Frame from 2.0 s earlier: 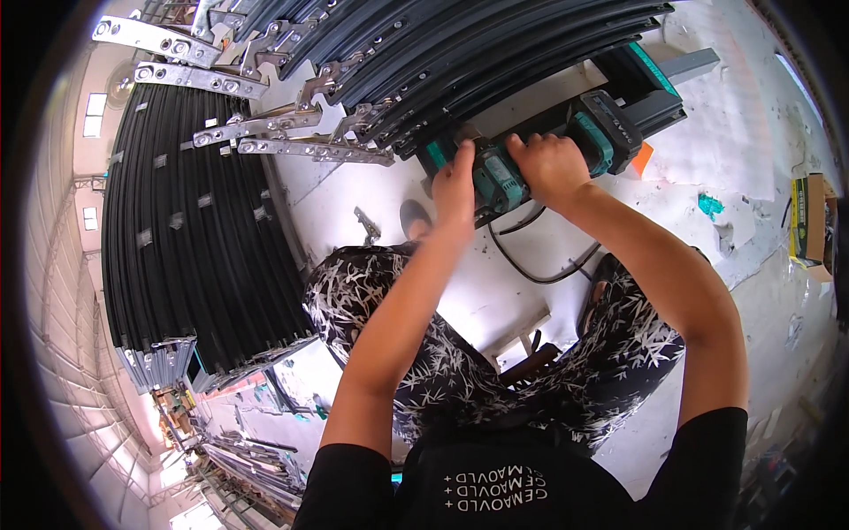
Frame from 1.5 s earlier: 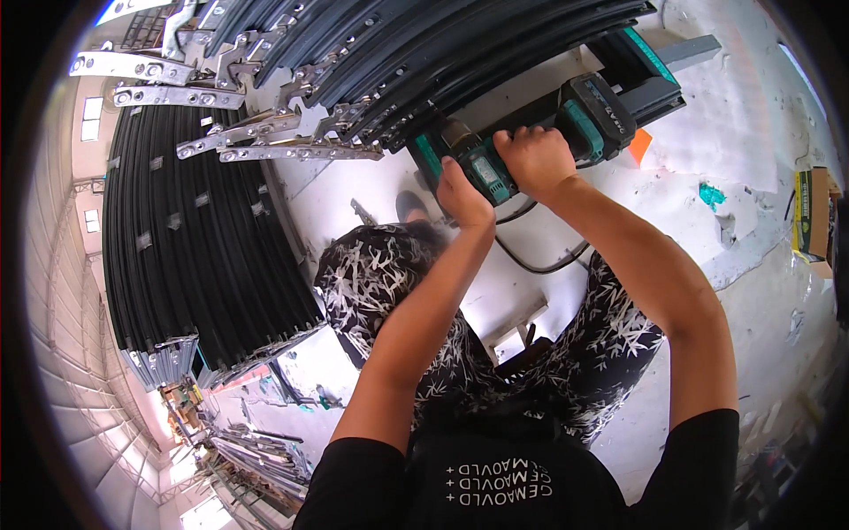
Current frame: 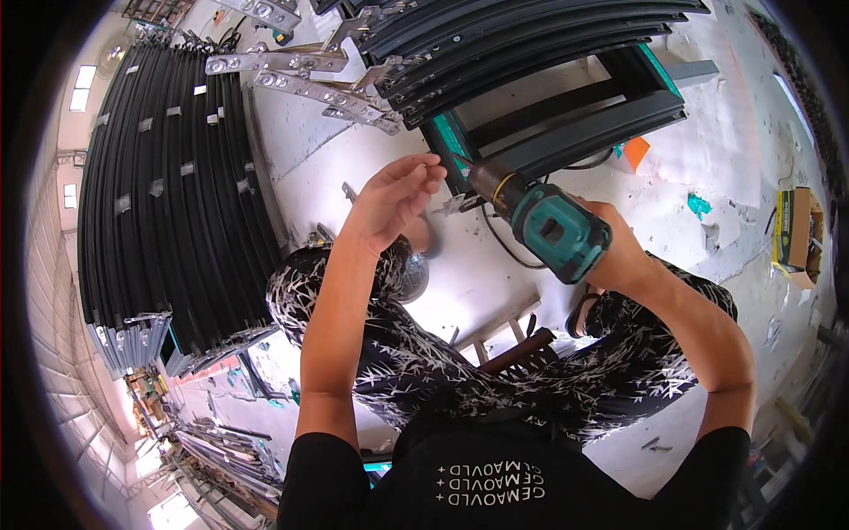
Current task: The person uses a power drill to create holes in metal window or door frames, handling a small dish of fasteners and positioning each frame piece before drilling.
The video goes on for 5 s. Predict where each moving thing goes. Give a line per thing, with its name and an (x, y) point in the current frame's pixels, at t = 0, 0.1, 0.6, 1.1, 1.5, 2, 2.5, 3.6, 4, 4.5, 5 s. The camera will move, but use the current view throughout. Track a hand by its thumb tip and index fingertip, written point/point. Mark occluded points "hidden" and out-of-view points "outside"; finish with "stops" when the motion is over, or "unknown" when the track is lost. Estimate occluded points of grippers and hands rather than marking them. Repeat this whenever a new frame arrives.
teal cordless drill: (550, 228) (560, 234) (554, 248) (551, 249) (530, 214) (510, 163) (504, 159) (490, 156) (489, 157) (478, 152) (465, 155)
left hand: (421, 172)/(433, 161) (426, 176)/(438, 171) (436, 193)/(444, 191) (435, 193)/(443, 196) (421, 153)/(440, 161) (450, 140)/(448, 166) (446, 142)/(450, 163) (411, 161)/(432, 158) (410, 157)/(432, 155) (403, 156)/(427, 150) (367, 114)/(364, 126)
right hand: (550, 257)/(544, 210) (554, 264)/(546, 227) (560, 279)/(540, 231) (555, 282)/(537, 235) (528, 226)/(527, 194) (512, 167)/(509, 151) (510, 159)/(501, 141) (490, 158)/(487, 147) (490, 159)/(484, 142) (481, 151)/(479, 145) (471, 159)/(467, 146)

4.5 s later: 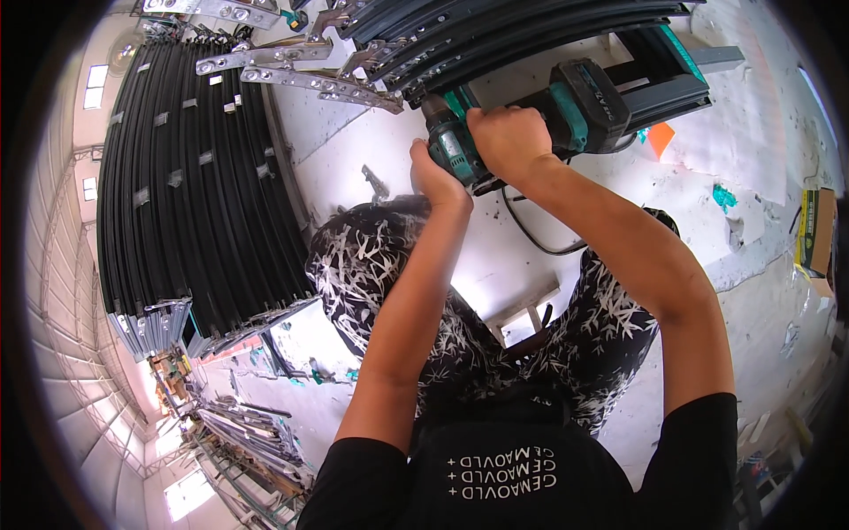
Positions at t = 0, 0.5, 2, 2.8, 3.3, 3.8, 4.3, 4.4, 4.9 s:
teal cordless drill: (491, 136) (478, 140) (481, 137) (477, 127) (498, 146) (658, 204) (646, 289) (655, 289) (614, 314)
metal friction hinge: (482, 188) (482, 188) (482, 188) (482, 188) (482, 188) (479, 189) (498, 181) (501, 179) (520, 171)
left hand: (414, 142)/(439, 135) (376, 100)/(375, 111) (379, 90)/(377, 100) (375, 92)/(373, 101) (385, 125)/(384, 134) (470, 187)/(462, 178) (538, 161)/(531, 163) (538, 159)/(533, 161) (496, 204)/(512, 191)
right hand: (493, 135)/(491, 129) (484, 144)/(479, 130) (477, 138)/(474, 128) (473, 133)/(469, 124) (498, 149)/(493, 134) (636, 222)/(638, 198) (621, 308)/(625, 291) (623, 301)/(629, 285) (598, 332)/(600, 310)

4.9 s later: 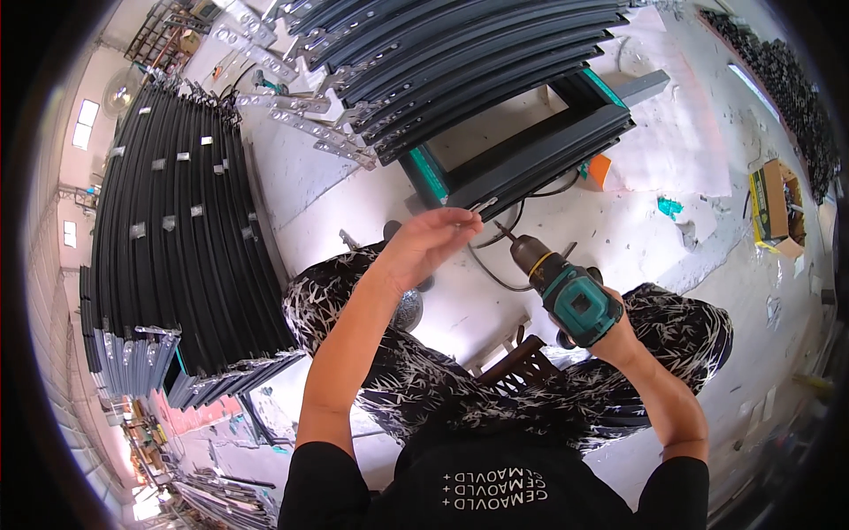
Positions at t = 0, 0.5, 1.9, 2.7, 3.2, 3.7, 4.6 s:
teal cordless drill: (570, 298) (551, 311) (549, 324) (449, 238) (415, 220) (408, 224) (398, 257)
left hand: (456, 226)/(468, 215) (451, 228)/(456, 221) (474, 243)/(474, 253) (315, 201)/(320, 186) (360, 181)/(356, 183) (371, 172)/(358, 164) (371, 186)/(372, 178)
right hand: (561, 318)/(557, 297) (528, 328)/(534, 311) (530, 342)/(529, 330) (425, 242)/(431, 229) (395, 222)/(402, 213) (390, 229)/(395, 224) (373, 262)/(379, 247)

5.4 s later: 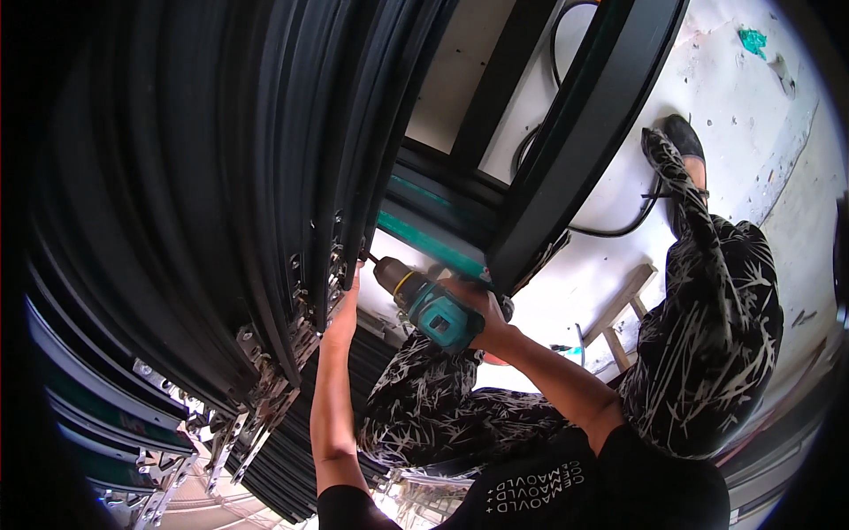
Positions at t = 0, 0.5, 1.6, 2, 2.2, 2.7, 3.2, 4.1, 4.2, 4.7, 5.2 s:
teal cordless drill: (438, 309) (436, 309) (435, 326) (448, 331) (444, 329) (443, 327) (445, 325) (454, 277) (454, 276) (442, 275) (443, 271)
left hand: (342, 269)/(351, 264) (345, 269)/(352, 263) (347, 303)/(343, 289) (339, 285)/(334, 266) (337, 288)/(332, 268) (338, 289)/(335, 271) (334, 285)/(334, 266) (415, 302)/(431, 289) (420, 306)/(439, 303) (411, 306)/(426, 304) (377, 316)/(396, 315)
right hand: (432, 336)/(431, 287) (439, 333)/(434, 281) (425, 349)/(423, 330) (443, 363)/(437, 341) (438, 365)/(433, 341) (442, 358)/(438, 338) (436, 355)/(435, 327) (429, 306)/(426, 286) (427, 304)/(422, 282) (415, 300)/(415, 281) (414, 292)/(415, 282)

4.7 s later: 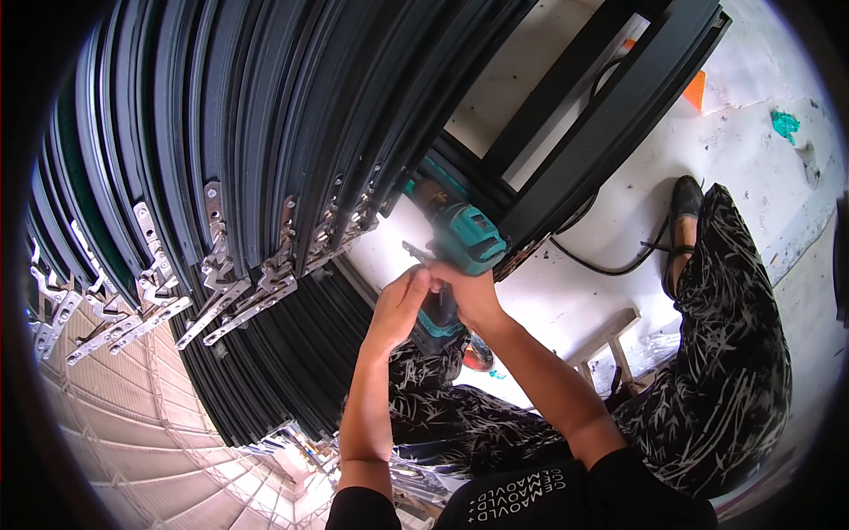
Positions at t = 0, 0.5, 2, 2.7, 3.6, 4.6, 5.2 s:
teal cordless drill: (459, 252) (458, 252) (451, 259) (530, 356) (638, 348) (587, 339) (570, 350)
metal friction hinge: (523, 256) (523, 256) (523, 256) (523, 256) (491, 252) (476, 261) (476, 261)
left hand: (425, 272)/(436, 277) (386, 281)/(402, 285) (356, 259)/(346, 246) (459, 271)/(455, 254) (475, 274)/(479, 257) (484, 332)/(484, 326) (493, 324)/(491, 319)
right hand: (431, 266)/(435, 250) (432, 259)/(434, 252) (422, 277)/(430, 269) (504, 363)/(518, 350) (607, 344)/(624, 336) (565, 341)/(574, 326) (547, 354)/(560, 336)

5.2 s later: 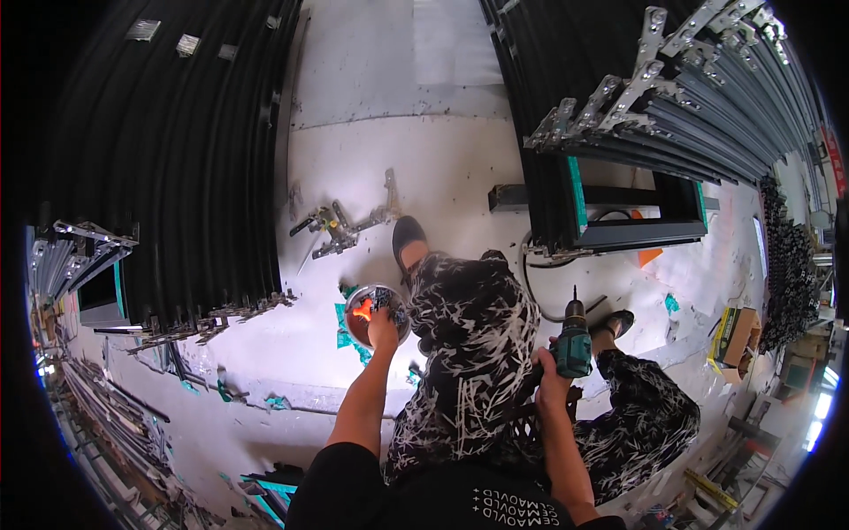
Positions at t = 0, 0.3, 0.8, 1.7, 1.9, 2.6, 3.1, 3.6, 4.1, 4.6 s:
teal cordless drill: (568, 351) (573, 353) (562, 352) (620, 375) (616, 385) (576, 387) (566, 384) (571, 361) (561, 329) (566, 328)
handful of small screws: (379, 307) (381, 313) (357, 315) (571, 338) (550, 327) (541, 315) (537, 317) (543, 292) hidden hidden
left hand: (390, 317)/(390, 311) (391, 312)/(389, 308) (347, 311)/(351, 310) (570, 327)/(580, 334) (571, 309)/(575, 306) (563, 289)/(565, 294) (566, 296)/(562, 298) (573, 271)/(565, 283) (547, 271)/(534, 274) (567, 251)/(547, 235)
right hand: (540, 352)/(552, 340) (548, 351)/(559, 340) (544, 349)/(556, 339) (600, 373)/(613, 356) (594, 390)/(604, 378) (560, 401)/(571, 380) (552, 402)/(559, 384) (556, 362)/(560, 354) (561, 319)/(557, 314) (561, 322)/(558, 317)

